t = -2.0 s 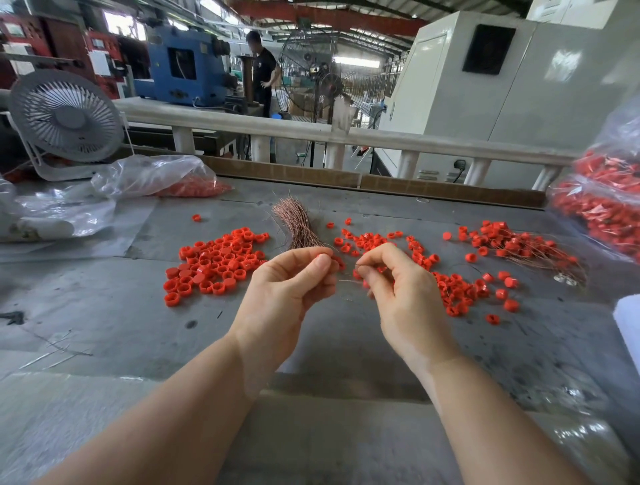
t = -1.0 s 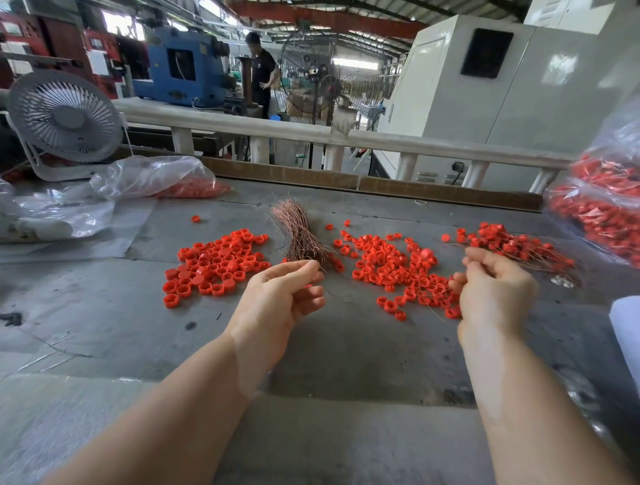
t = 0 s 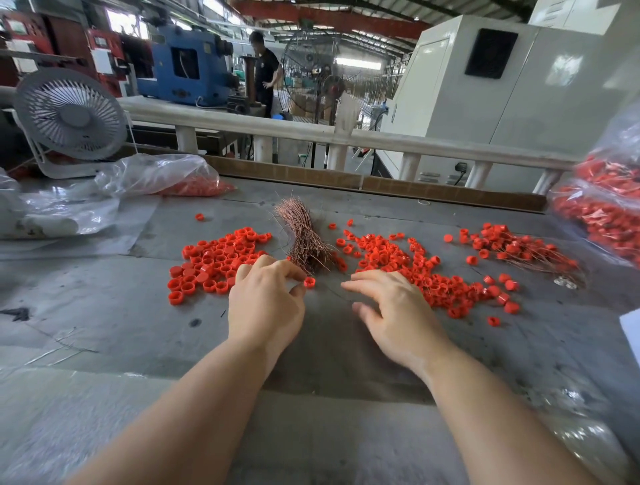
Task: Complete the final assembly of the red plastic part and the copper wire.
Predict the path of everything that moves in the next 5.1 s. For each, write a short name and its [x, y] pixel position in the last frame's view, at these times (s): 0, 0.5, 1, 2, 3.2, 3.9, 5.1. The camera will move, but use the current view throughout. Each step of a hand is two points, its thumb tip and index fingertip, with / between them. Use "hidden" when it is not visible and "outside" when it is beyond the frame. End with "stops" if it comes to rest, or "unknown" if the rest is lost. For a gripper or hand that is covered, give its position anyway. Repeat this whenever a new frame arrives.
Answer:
red plastic cap: [309, 283] [312, 293] [307, 287] [311, 301] [311, 301] hidden [331, 270]
thin copper wire: [339, 295] hidden hidden [349, 277] [341, 289] [342, 279] [348, 276]
left hand: [299, 275]/[304, 268] [313, 285]/[320, 276] [320, 280]/[319, 271] [290, 249]/[275, 235] [319, 265]/[322, 260] [328, 285]/[332, 276] [338, 284]/[338, 251]
right hand: [352, 300]/[339, 280] [345, 309]/[333, 299] [354, 301]/[342, 292] [365, 283]/[362, 279] [376, 277]/[353, 243] [352, 283]/[344, 278] [355, 277]/[348, 278]

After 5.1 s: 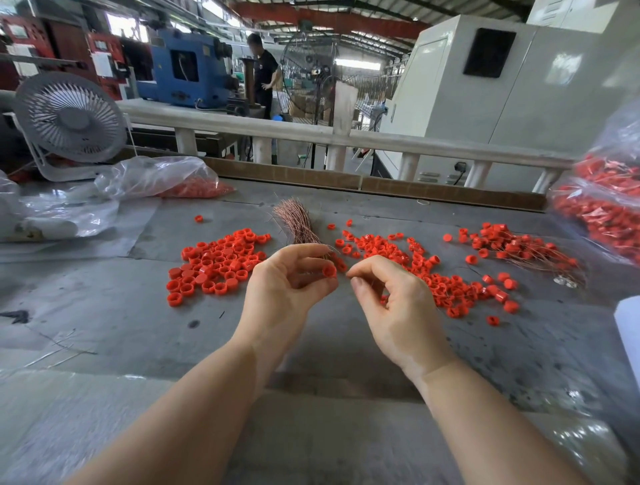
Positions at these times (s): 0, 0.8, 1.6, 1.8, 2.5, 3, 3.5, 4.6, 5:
red plastic cap: [329, 271] [328, 268] [339, 272] [338, 272] [335, 268] [338, 268] [339, 269] stops
left hand: [336, 285]/[336, 251] [338, 282]/[329, 247] [345, 289]/[350, 260] [342, 286]/[349, 260] [340, 282]/[342, 260] [341, 281]/[345, 264] [331, 273]/[344, 260] [333, 276]/[348, 263] [333, 279]/[349, 263]
right hand: [354, 277]/[347, 278] [360, 270]/[349, 271] [358, 272]/[346, 273] [357, 272]/[347, 274] [360, 276]/[349, 278] stops

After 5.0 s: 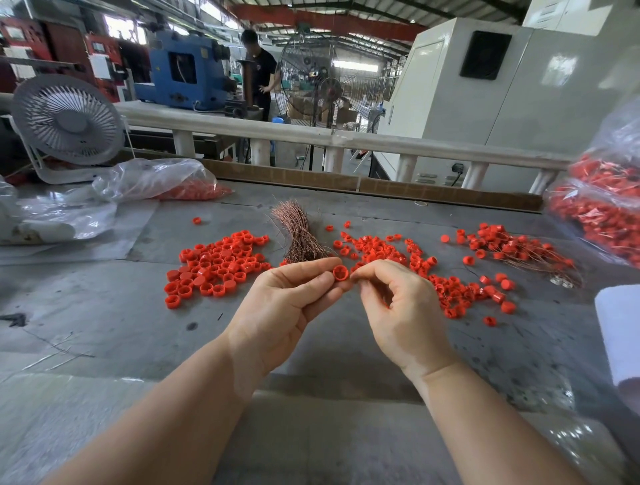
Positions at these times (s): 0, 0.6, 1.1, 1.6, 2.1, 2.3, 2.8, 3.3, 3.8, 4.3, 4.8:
red plastic cap: [340, 273] [339, 275] [335, 269] [330, 270] [329, 272] [325, 271] [320, 272] [330, 273] stops
small red plastic insert: hidden hidden hidden hidden hidden hidden [379, 301] [376, 298] [355, 274] [345, 273] [342, 272]
left hand: [331, 280]/[346, 265] [334, 281]/[349, 264] [331, 275]/[344, 264] [327, 275]/[337, 264] [324, 275]/[333, 263] [320, 274]/[329, 262] [316, 274]/[324, 264] [324, 276]/[333, 265] [328, 279]/[336, 266] [333, 278]/[344, 264] [332, 274]/[342, 263]
right hand: [361, 274]/[348, 278] [353, 279]/[342, 284] [347, 278]/[337, 276] [341, 284]/[331, 286] [336, 291]/[324, 285] [369, 269]/[363, 260] [409, 290]/[393, 286] [372, 296]/[370, 289] [352, 278]/[353, 271] [352, 275]/[345, 273] [350, 272]/[346, 273]

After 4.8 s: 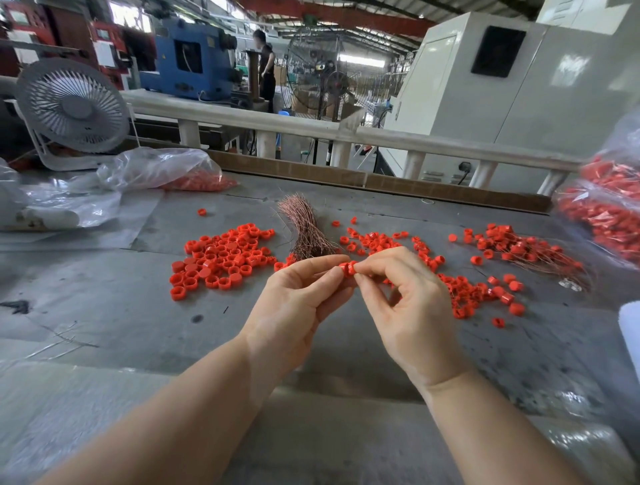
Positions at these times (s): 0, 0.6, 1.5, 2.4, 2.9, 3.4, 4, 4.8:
left hand: [342, 270]/[352, 260] [346, 270]/[353, 261] [354, 277]/[364, 262] [352, 272]/[362, 258] [351, 275]/[361, 261] [350, 273]/[361, 258] [349, 275]/[360, 263] [335, 267]/[358, 264]

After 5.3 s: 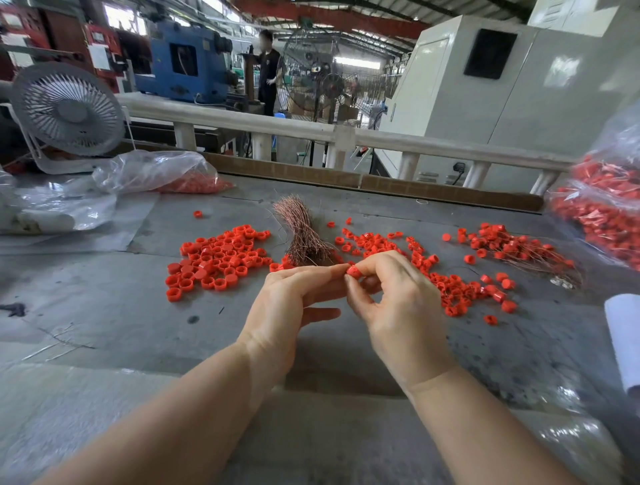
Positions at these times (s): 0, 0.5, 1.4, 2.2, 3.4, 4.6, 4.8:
red plastic cap: [353, 272] [352, 271] [341, 269] [337, 263] [347, 270] [326, 270] [325, 276]
small red plastic insert: [354, 271] [353, 270] [343, 268] [339, 262] [348, 269] [327, 270] [326, 276]
left hand: [332, 270]/[357, 266] [334, 277]/[354, 264] [343, 277]/[351, 261] [340, 268]/[347, 256] [348, 283]/[359, 271] [325, 265]/[340, 267] [323, 270]/[339, 274]
right hand: [353, 273]/[358, 277] [351, 271]/[356, 275] [375, 264]/[374, 252] [340, 270]/[338, 264] [346, 275]/[343, 284] [343, 270]/[343, 287] [338, 279]/[339, 288]

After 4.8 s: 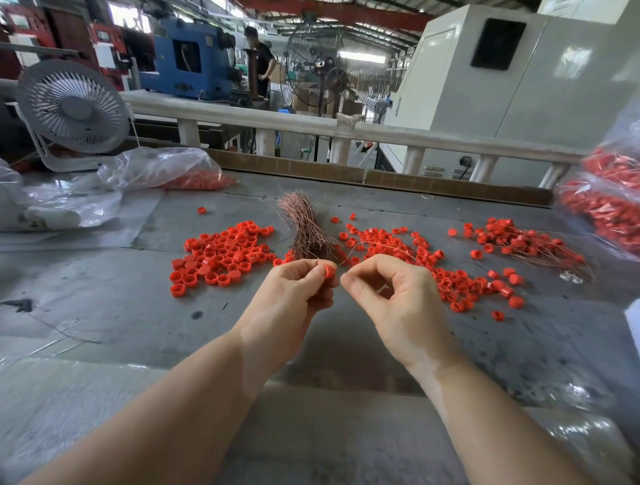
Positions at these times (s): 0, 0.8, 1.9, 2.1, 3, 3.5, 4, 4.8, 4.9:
red plastic cap: [328, 272] [338, 275] [346, 271] [348, 270] [340, 262] [340, 262] [347, 264] [355, 265] [379, 249]
thin copper wire: [343, 263] hidden hidden hidden [354, 262] [354, 263] [342, 275] [379, 265] [402, 251]
small red plastic insert: [329, 272] [339, 275] [347, 271] [349, 270] [341, 262] [341, 262] [347, 264] [355, 265] [379, 249]
left hand: [326, 266]/[342, 270] [338, 261]/[349, 277] [357, 274]/[358, 267] [348, 277]/[352, 264] [341, 264]/[361, 251] [337, 267]/[362, 250] [331, 269]/[339, 264] [333, 284]/[336, 279] [341, 292]/[345, 292]
right hand: [340, 275]/[342, 284] [341, 283]/[339, 255] [350, 276]/[353, 275] [351, 276]/[356, 271] [359, 261]/[356, 264] [362, 260]/[359, 265] [349, 277]/[345, 280] [398, 261]/[391, 264] [421, 252]/[413, 253]

